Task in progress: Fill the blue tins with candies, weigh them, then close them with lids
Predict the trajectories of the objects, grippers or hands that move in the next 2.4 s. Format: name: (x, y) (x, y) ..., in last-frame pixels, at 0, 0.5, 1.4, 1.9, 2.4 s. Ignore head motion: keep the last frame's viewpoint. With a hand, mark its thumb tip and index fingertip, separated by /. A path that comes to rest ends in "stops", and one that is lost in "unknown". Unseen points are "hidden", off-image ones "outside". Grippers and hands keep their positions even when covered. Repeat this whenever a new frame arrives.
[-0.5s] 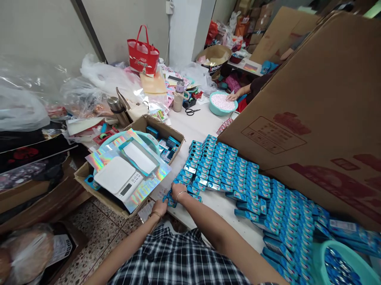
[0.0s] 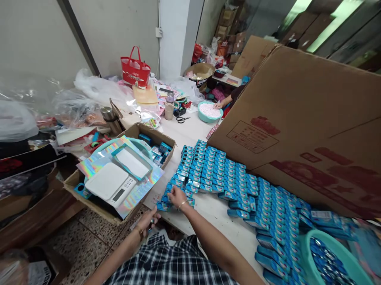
handful of shiny blue candies: (154, 221) (175, 193) (179, 167) hidden hidden
left hand: (159, 204)/(160, 216) (179, 183)/(183, 192) (182, 161)/(182, 162) unknown
right hand: (168, 194)/(170, 193) (182, 188)/(179, 191) (185, 153)/(187, 152) (186, 154)/(186, 152) (217, 185)/(214, 190)

